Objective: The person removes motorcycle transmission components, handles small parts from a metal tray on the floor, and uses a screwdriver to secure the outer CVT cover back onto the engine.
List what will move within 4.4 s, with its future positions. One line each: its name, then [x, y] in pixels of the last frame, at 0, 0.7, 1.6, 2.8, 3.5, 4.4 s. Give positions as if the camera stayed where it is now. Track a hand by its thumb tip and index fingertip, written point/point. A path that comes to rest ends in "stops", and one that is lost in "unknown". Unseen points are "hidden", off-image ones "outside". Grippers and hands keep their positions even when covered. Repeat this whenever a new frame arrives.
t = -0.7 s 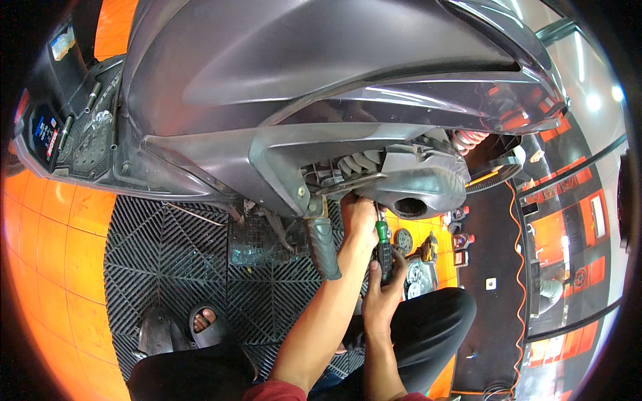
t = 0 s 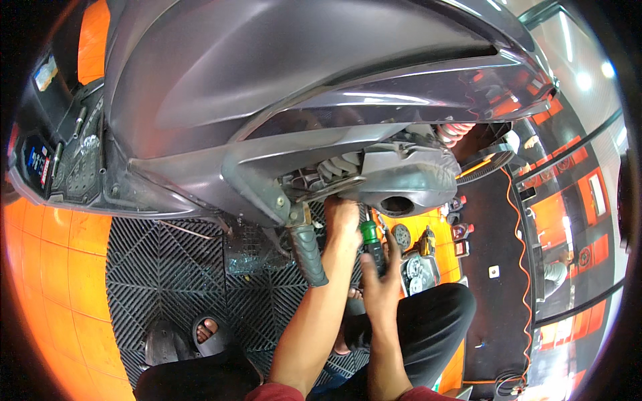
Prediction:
green and black screwdriver: [370, 240] [399, 249] [400, 240] stops
left hand: [355, 179]/[352, 174] [378, 206]/[382, 203] [369, 193]/[372, 192] [373, 193]/[373, 192] [379, 194]/[380, 197] [378, 195]/[377, 194]
right hand: [370, 255]/[381, 240] [391, 262]/[405, 240] [392, 251]/[406, 230] [392, 243]/[400, 233] [412, 257]/[393, 263] [400, 257]/[406, 251]

